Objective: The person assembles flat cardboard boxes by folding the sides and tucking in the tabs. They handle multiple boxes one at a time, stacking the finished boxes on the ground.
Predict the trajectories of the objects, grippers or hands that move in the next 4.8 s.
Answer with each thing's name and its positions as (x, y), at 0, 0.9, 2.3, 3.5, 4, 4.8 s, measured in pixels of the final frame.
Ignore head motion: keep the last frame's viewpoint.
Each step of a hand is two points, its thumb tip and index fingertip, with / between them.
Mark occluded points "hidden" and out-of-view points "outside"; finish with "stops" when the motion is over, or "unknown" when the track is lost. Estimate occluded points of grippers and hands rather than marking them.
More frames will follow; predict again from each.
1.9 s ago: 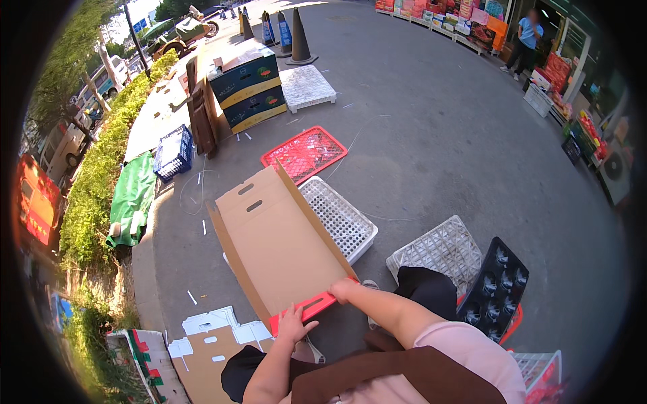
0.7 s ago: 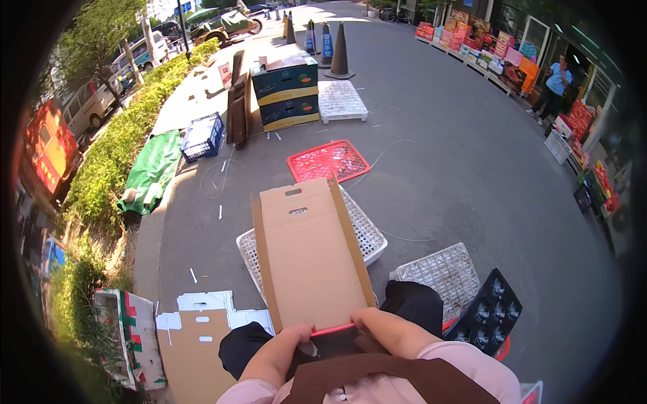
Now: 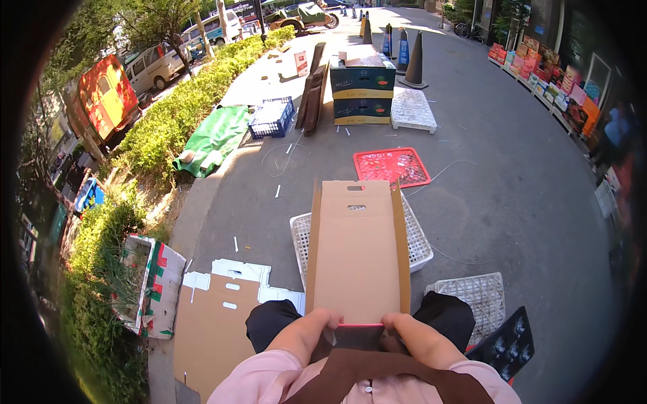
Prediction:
red cardboard tray box with brown interior: (358, 255) (333, 185) (346, 207) (354, 238) (352, 241) (347, 235)
left hand: (331, 326)/(341, 327) (341, 317)/(302, 287) (285, 270)/(288, 254) (315, 304)/(317, 300) (312, 315)/(317, 313) (344, 294)/(336, 292)
right hand: (392, 332)/(382, 329) (325, 259)/(326, 231) (439, 259)/(460, 236) (408, 285)/(407, 282) (406, 300)/(406, 298) (383, 285)/(384, 283)

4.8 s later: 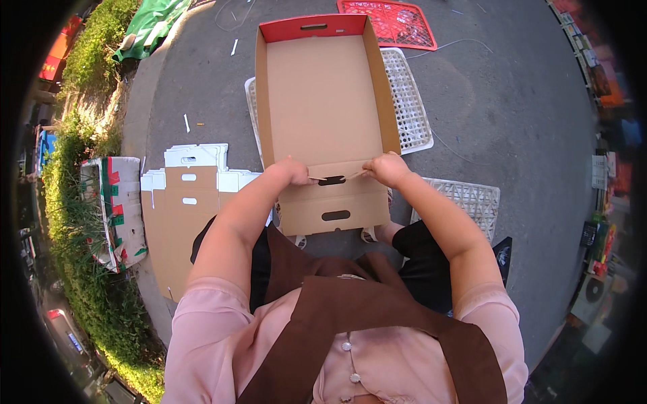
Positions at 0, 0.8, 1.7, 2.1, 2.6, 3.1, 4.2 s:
red cardboard tray box with brown interior: (322, 101) (320, 95) (329, 98) (321, 98) (319, 100) (336, 107) (330, 104)
left hand: (317, 181)/(306, 176) (334, 165)/(336, 162) (332, 175)/(333, 174) (330, 176)/(334, 171) (268, 161)/(252, 150) (279, 188)/(270, 162) (297, 173)/(286, 160)
right hand: (367, 176)/(369, 171) (381, 173)/(397, 159) (387, 189)/(388, 180) (383, 175)/(379, 164) (375, 172)/(378, 165) (379, 185)/(384, 180) (362, 184)/(371, 155)

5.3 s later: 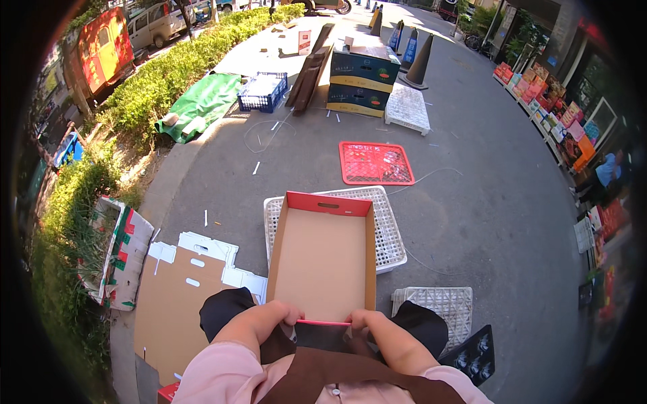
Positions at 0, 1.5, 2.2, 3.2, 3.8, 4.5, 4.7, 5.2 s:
red cardboard tray box with brown interior: (323, 261) (254, 281) (113, 396) outside outside outside stops
flat brown die-cut cardboard sheet: (179, 313) (179, 313) (179, 313) (179, 313) (179, 313) (179, 313) (197, 329) (194, 322)
left hand: (291, 322)/(304, 321) (264, 302)/(276, 294) outside outside outside (262, 330)/(261, 327) (265, 315)/(262, 308) (246, 303)/(246, 304)
right hand: (356, 327)/(345, 328) (310, 321)/(301, 310) (219, 361)/(204, 358) (236, 335)/(227, 333) (228, 336)/(221, 332) (257, 323)/(248, 318) (262, 322)/(252, 317) (256, 319)/(249, 316)

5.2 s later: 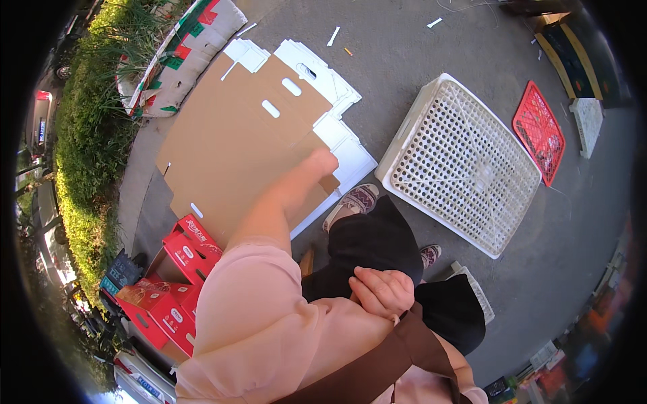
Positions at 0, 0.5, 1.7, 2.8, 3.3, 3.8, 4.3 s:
flat brown die-cut cardboard sheet: (243, 146) (206, 159) (199, 43) (484, 203) (477, 214) (460, 201) (459, 206)
left hand: (325, 168)/(324, 168) (242, 199)/(247, 201) (150, 225)/(165, 164) (365, 182)/(375, 174) (395, 215)/(403, 193) (354, 197)/(362, 181) (354, 207)/(358, 196)
right hand: (361, 283)/(356, 278) (337, 285)/(337, 277) (281, 384)/(275, 398) (494, 282)/(497, 277) (473, 277)/(477, 270) (454, 271)/(455, 263) (463, 277)/(464, 276)

